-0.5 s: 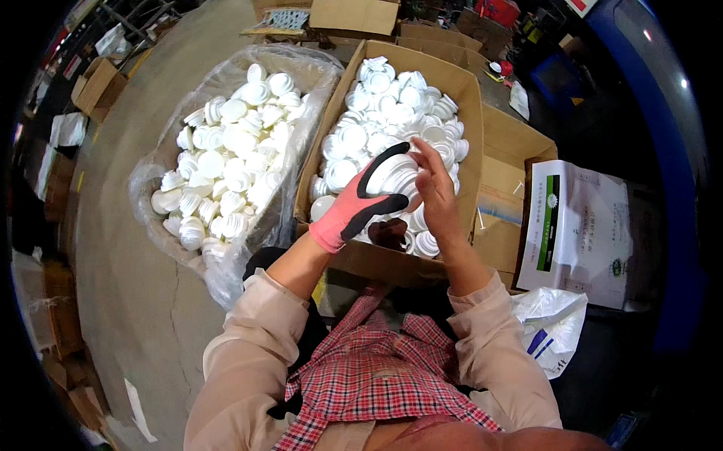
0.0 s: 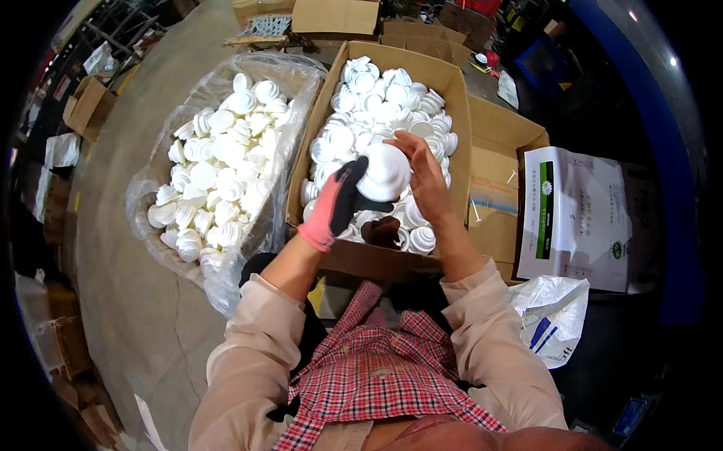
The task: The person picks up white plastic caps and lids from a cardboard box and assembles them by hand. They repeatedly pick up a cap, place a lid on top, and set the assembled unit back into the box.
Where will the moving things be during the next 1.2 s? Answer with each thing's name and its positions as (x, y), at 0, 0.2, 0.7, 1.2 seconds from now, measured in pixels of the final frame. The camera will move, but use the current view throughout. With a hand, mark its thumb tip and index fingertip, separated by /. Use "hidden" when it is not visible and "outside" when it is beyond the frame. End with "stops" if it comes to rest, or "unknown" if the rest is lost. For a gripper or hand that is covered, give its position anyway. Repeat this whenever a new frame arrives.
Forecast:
white plastic cap with lid: (383, 173) (366, 166) hidden hidden
left hand: (364, 172)/(373, 160) (335, 151)/(365, 146) (256, 153)/(282, 140) (256, 145)/(271, 133)
right hand: (411, 156)/(396, 141) (377, 203)/(386, 143) (391, 174)/(391, 152) (339, 220)/(327, 197)

